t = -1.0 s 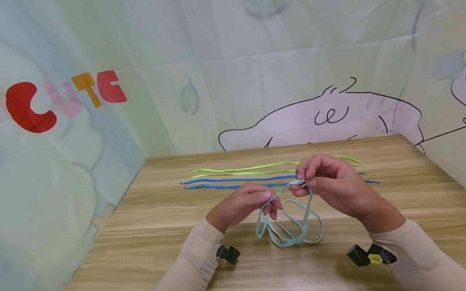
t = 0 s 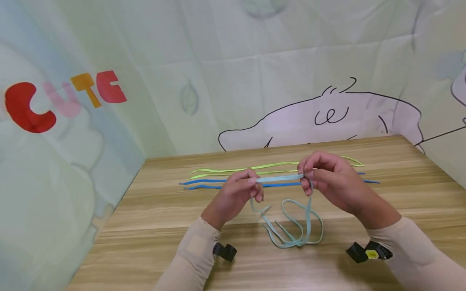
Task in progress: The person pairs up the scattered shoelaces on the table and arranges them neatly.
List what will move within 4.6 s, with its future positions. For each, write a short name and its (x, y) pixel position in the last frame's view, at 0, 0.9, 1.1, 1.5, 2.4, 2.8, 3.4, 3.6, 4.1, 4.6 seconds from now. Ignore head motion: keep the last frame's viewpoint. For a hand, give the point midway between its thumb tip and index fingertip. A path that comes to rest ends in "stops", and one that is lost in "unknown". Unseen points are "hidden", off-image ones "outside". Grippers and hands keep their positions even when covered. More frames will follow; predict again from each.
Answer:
light blue shoelace: (290, 177) (279, 185) (277, 185) (272, 179) (272, 168) (271, 164) stops
left hand: (246, 185) (232, 177) (229, 175) (220, 170) (210, 165) (207, 165) (204, 165) (203, 164) (201, 166) (198, 165)
right hand: (298, 174) (284, 186) (285, 186) (289, 186) (306, 169) (312, 159) (320, 153) (323, 151) (329, 150) (326, 154)

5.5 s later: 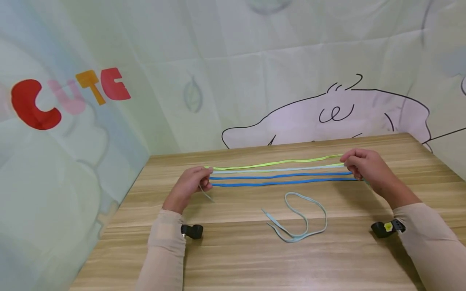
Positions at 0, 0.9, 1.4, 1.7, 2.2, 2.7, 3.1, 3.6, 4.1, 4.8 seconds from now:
light blue shoelace: (277, 171) (277, 186) (278, 189) stops
left hand: (202, 174) (200, 184) (198, 186) (195, 186) (191, 187) (188, 188) (185, 189) (180, 188) (172, 180) (192, 178)
right hand: (334, 161) (337, 175) (339, 178) (340, 181) (342, 182) (345, 181) (346, 178) (339, 171) (310, 183) (303, 202)

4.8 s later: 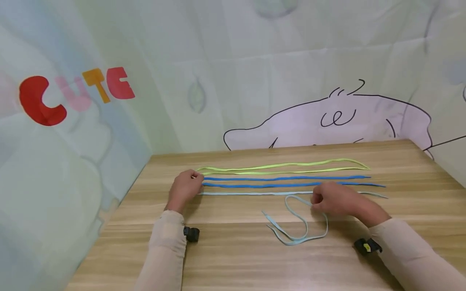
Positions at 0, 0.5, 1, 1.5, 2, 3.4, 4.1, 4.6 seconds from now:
light blue shoelace: (294, 196) (295, 194) (297, 189) (294, 191) (293, 193) (291, 189) (285, 183) (280, 179)
left hand: (194, 177) (215, 177) (235, 181) (256, 187) (277, 195) (265, 197) (245, 182) (236, 175)
right hand: (303, 205) (300, 202) (292, 193) (288, 189) (288, 192) (296, 181) stops

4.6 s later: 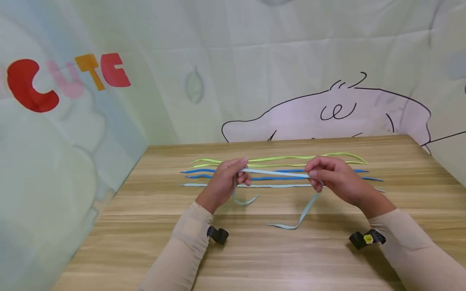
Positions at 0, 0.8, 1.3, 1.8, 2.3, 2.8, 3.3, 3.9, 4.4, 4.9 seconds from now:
light blue shoelace: (279, 173) (275, 169) (270, 166) (273, 164) (273, 163) (275, 165) (275, 177) (275, 176) (273, 181) (274, 196)
left hand: (234, 168) (220, 164) (208, 159) (205, 161) (200, 164) (198, 167) (198, 175) (192, 180) (189, 181) (187, 185)
right hand: (298, 173) (304, 169) (308, 166) (316, 160) (322, 157) (326, 156) (327, 159) (330, 164) (333, 177) (335, 184)

